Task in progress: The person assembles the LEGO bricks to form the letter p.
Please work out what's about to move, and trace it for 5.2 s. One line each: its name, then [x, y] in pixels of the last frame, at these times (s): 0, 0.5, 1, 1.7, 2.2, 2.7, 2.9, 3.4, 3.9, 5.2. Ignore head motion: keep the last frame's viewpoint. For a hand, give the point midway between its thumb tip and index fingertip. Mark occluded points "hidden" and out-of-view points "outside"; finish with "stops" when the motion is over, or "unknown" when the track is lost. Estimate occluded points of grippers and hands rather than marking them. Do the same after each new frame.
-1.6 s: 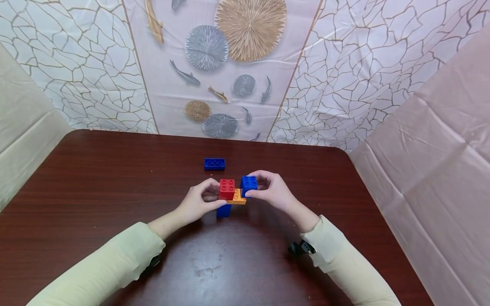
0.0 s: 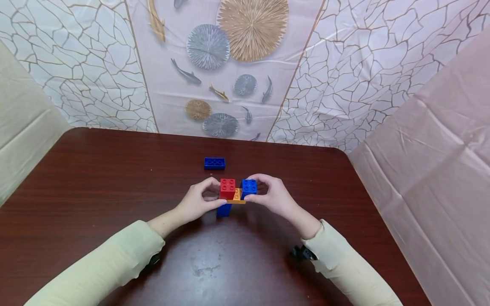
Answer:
long blue 2x4 brick: [214, 163] [214, 163] [214, 163] [214, 163] [214, 163] [214, 163] [214, 163] [216, 163] [224, 155] [254, 158]
right hand: [250, 189] [249, 186] [248, 187] [254, 162] [237, 156] [230, 160] [229, 161] [226, 163] [235, 157] [254, 156]

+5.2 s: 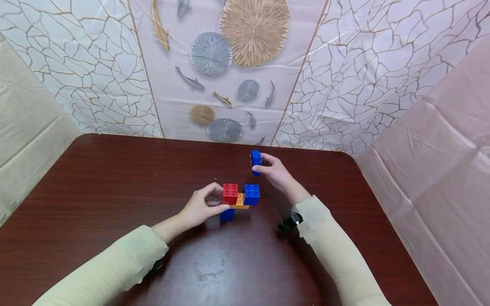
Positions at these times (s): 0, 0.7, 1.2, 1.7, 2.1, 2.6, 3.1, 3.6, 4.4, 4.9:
long blue 2x4 brick: [256, 162] [265, 159] [260, 164] [248, 174] [241, 181] [240, 184] stops
right hand: [258, 161] [270, 159] [264, 164] [251, 173] [244, 181] [242, 184] [241, 185] [240, 184] [247, 184] [250, 186]

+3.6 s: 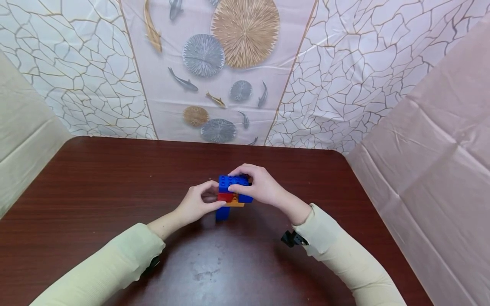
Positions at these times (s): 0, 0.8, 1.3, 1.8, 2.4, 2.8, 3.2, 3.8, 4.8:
red, orange and blue LEGO structure: [226, 201] [226, 201] [226, 201] [226, 201] [228, 199] [232, 187] [235, 180] [229, 182] hidden
small square blue brick: [246, 198] [246, 198] [246, 198] [246, 198] [248, 191] [253, 174] [253, 167] [246, 171] hidden
long blue 2x4 brick: [234, 183] [233, 184] [233, 184] [234, 184] [236, 177] [240, 159] [242, 153] [234, 160] hidden
right hand: [234, 183] [242, 183] [245, 184] [245, 184] [249, 177] [254, 158] [255, 154] [249, 161] unknown

